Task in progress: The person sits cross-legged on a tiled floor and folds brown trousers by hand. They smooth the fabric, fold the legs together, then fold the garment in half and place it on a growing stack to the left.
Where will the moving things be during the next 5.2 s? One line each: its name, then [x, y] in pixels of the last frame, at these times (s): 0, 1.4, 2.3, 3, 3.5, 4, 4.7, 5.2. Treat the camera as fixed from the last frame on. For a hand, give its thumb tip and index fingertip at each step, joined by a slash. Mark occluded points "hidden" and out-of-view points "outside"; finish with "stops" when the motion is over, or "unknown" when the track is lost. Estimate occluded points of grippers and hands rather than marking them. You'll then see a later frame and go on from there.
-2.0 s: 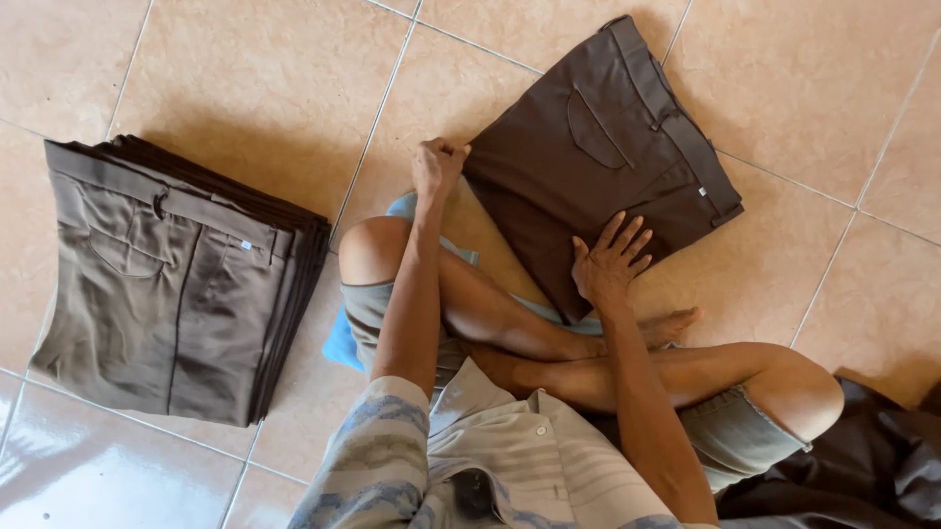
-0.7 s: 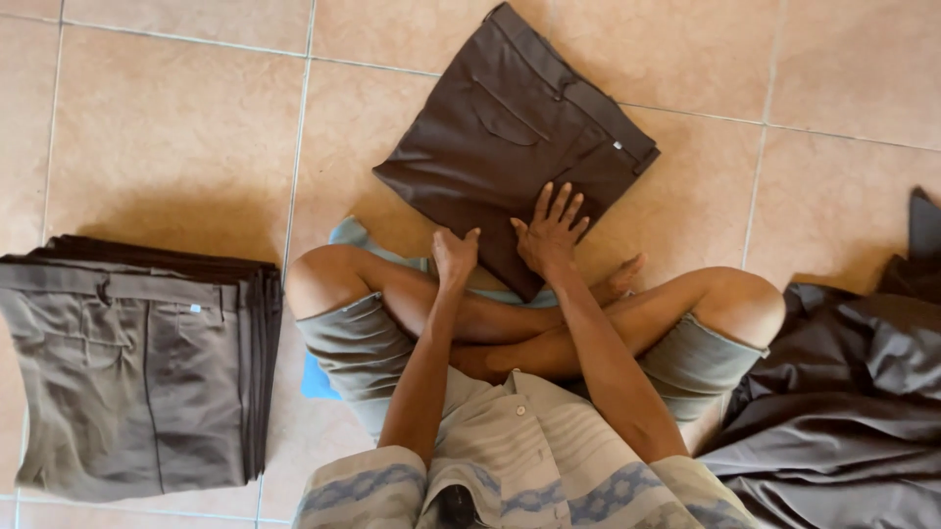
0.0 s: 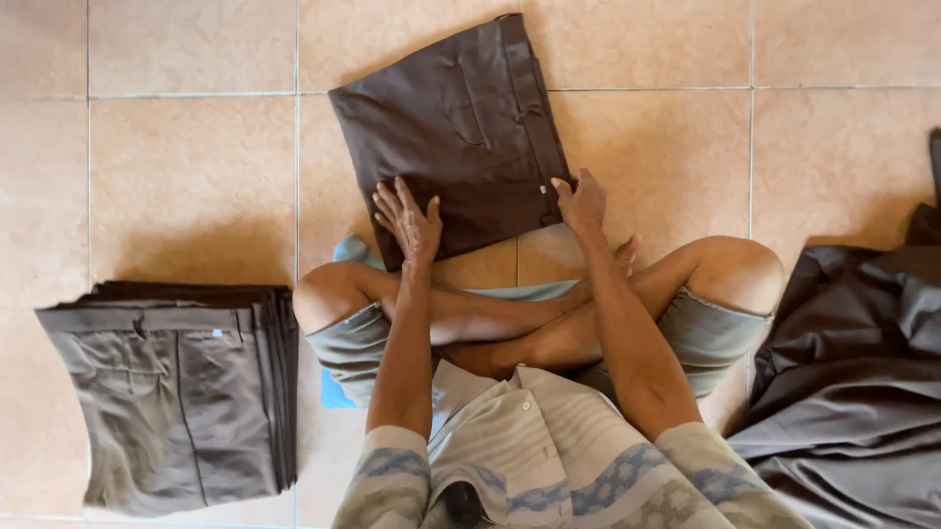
brown trousers: [453, 143] [476, 156] [475, 154] [475, 154] [480, 157] [481, 154] [225, 206] [143, 402]
left hand: [436, 199]/[396, 180] [446, 184]/[396, 160] [480, 206]/[437, 167] [421, 192]/[376, 170] [419, 191]/[374, 184] [408, 184]/[381, 170] [127, 341]/[116, 349] outside
right hand: [554, 179]/[573, 178] [562, 178]/[581, 177] [492, 209]/[511, 163] [535, 178]/[587, 154] [542, 175]/[584, 164] [542, 150]/[558, 136] [235, 174]/[234, 150] [93, 336]/[81, 296]

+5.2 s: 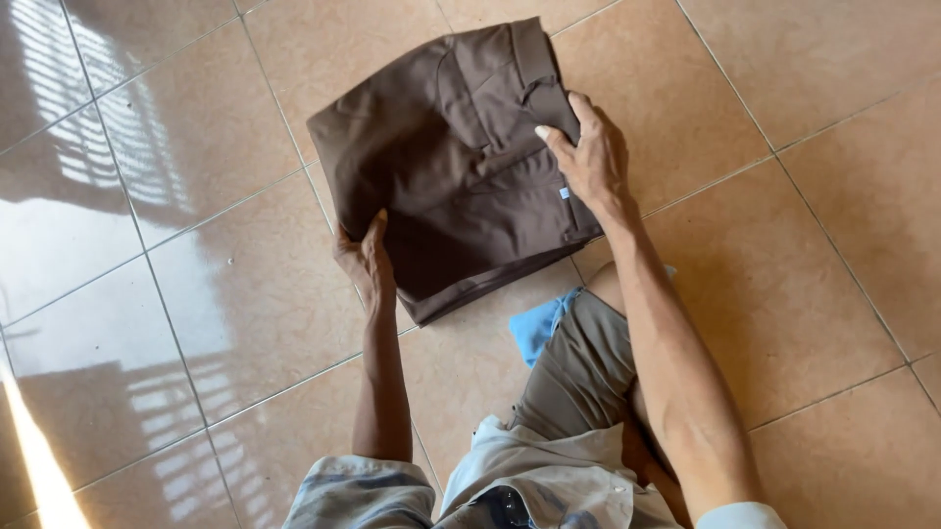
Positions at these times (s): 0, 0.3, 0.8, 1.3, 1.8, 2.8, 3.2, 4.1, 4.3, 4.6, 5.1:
brown trousers: [453, 165] [476, 180] [775, 345] stops
left hand: [381, 212]/[368, 200] [402, 230]/[346, 223] [701, 257]/[681, 203] [731, 269]/[705, 221] [817, 306]/[823, 232] outside outside outside outside outside outside
right hand: [541, 126]/[569, 93] [559, 183]/[587, 138] [870, 346]/outside [915, 369]/outside [940, 421]/outside outside outside outside outside outside outside

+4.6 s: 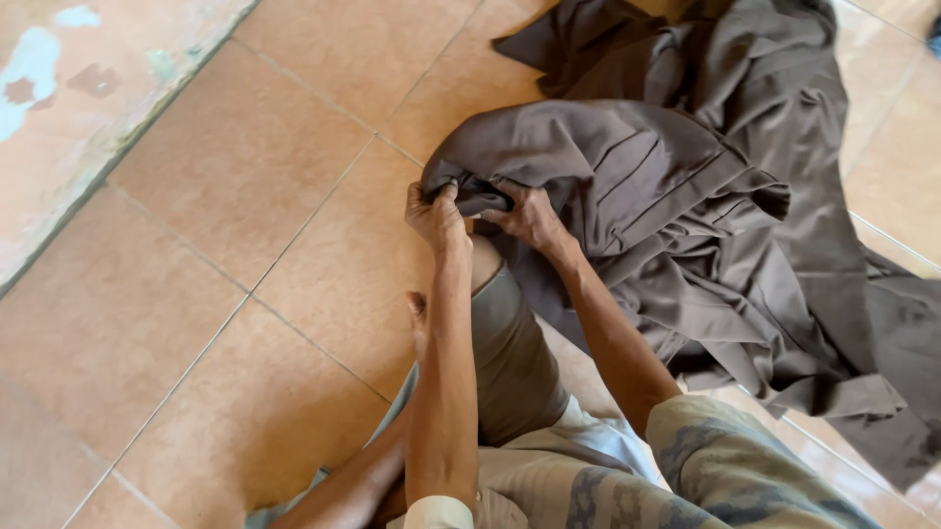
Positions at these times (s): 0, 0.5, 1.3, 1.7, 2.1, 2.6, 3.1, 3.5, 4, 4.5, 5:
brown trousers: [588, 184] [332, 207] [287, 300] [240, 325] [277, 315] [253, 351] [248, 377] [291, 371] [275, 397] [272, 393] [234, 415]
left hand: [453, 181]/[439, 180] [252, 288]/[232, 298] [316, 379]/[293, 398] [262, 380]/[258, 415] [293, 394]/[306, 409] [259, 434]/[248, 442] [215, 410]/[151, 407] [298, 389]/[300, 391] [248, 422]/[274, 430] [233, 417]/[193, 416] [289, 400]/[264, 382]
right hand: [482, 213]/[487, 179] [290, 296]/[277, 265] [368, 303]/[346, 266] [252, 323]/[253, 284] [366, 320]/[352, 302] [289, 453]/[288, 449] [326, 400]/[314, 371] [310, 365]/[326, 347] [304, 344]/[305, 343] [327, 352]/[318, 347] [309, 378]/[286, 379]

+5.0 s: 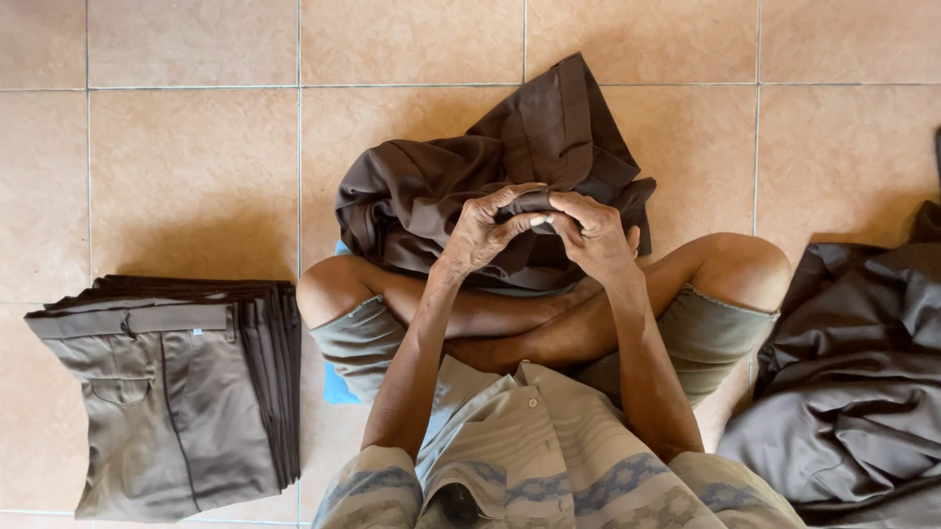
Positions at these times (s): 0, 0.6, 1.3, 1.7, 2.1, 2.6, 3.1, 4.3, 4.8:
brown trousers: [493, 179] [490, 188] [488, 184] [469, 183] [465, 181] [462, 179] [439, 186] [541, 152] [543, 147]
left hand: [548, 220]/[548, 185] [384, 193]/[390, 193] [383, 147]/[394, 157] [553, 174]/[554, 163] [537, 164]/[548, 155] [393, 131]/[394, 131] [318, 152]/[331, 166] [303, 206]/[301, 213] [311, 204]/[306, 208]
right hand: [552, 216]/[542, 197] [578, 187]/[591, 135] [580, 245]/[585, 203] [554, 198]/[578, 184] [554, 188]/[556, 170] [484, 240]/[501, 233] [523, 234]/[530, 209] [579, 209]/[574, 197] [542, 218]/[544, 209]

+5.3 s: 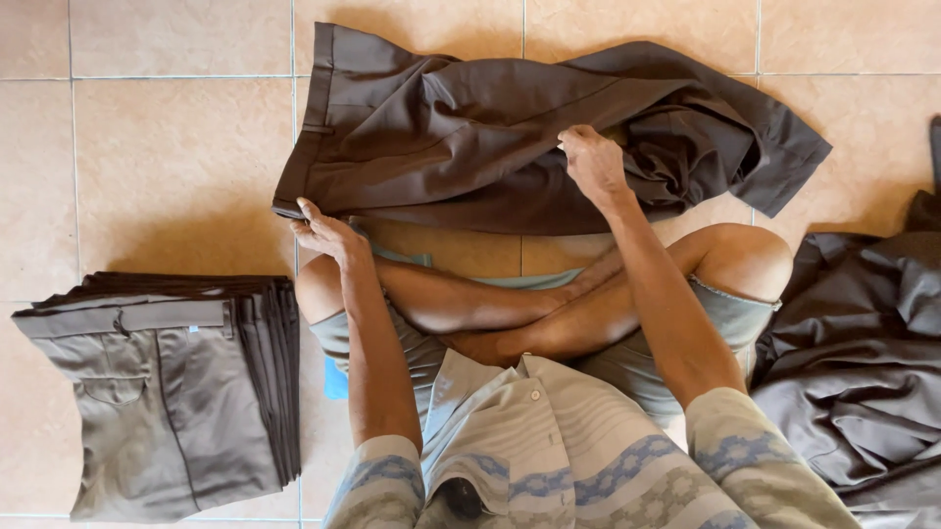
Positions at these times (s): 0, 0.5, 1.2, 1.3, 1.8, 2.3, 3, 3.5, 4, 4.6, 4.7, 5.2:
brown trousers: [541, 132] [532, 142] [544, 137] [545, 138] [546, 137] [541, 139] [553, 131] [553, 117] [424, 102] [403, 82] [399, 49] [453, 131]
left hand: [303, 198]/[299, 203] [302, 198]/[297, 206] [301, 194]/[297, 200] [299, 200]/[298, 205] [296, 198]/[299, 202] [299, 200]/[301, 204] [317, 189]/[281, 210] [505, 156]/[518, 143] [274, 109]/[271, 86] [247, 79]/[251, 56] [205, 43]/[210, 28] [273, 236]/[264, 222]
right hand: [570, 144]/[564, 141] [566, 245]/[553, 235] [582, 178]/[578, 164] [576, 173]/[574, 144] [558, 167]/[559, 172] [555, 232]/[539, 226] [566, 216]/[568, 214] [551, 164]/[542, 160] [610, 152]/[609, 147] [659, 102]/[687, 30] [732, 74]/[732, 5] [575, 209]/[553, 191]

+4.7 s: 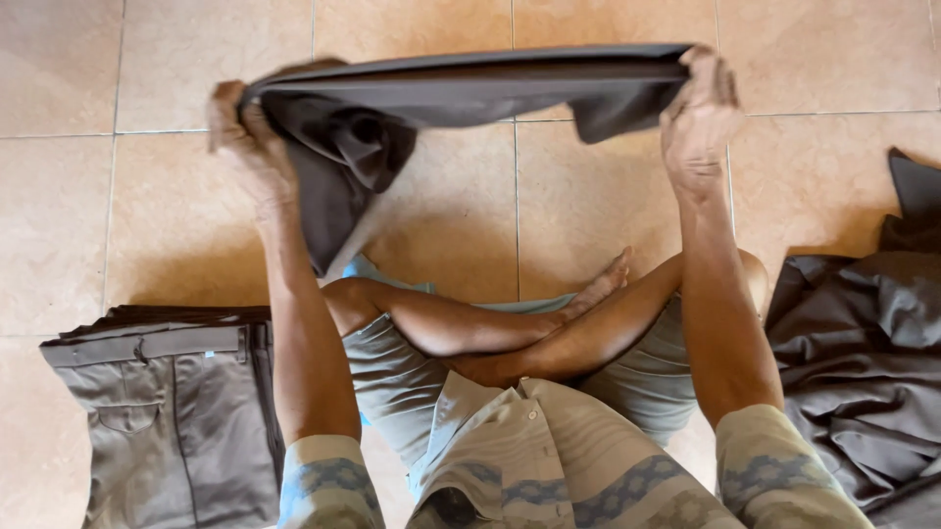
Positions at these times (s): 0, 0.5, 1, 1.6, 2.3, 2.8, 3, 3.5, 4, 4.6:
brown trousers: [404, 103] [452, 174] [425, 171] [443, 173] [446, 177] [450, 172] [448, 171] [445, 177] [443, 179] [417, 178]
left hand: [244, 100]/[249, 88] [286, 268]/[278, 255] [409, 235]/[391, 196] [422, 250]/[427, 242] [427, 244]/[425, 248] [447, 244]/[426, 209] [445, 248]/[425, 211] [445, 248]/[426, 211] [447, 250]/[434, 210] [454, 249]/[435, 212]
right hand: [691, 120]/[683, 65] [566, 242]/[545, 227] [591, 207]/[598, 203] [621, 186]/[625, 197] [620, 190]/[629, 193] [620, 190]/[627, 194] [623, 192]/[631, 195] [619, 188]/[638, 187] [606, 171]/[618, 159] [557, 186]/[580, 177]

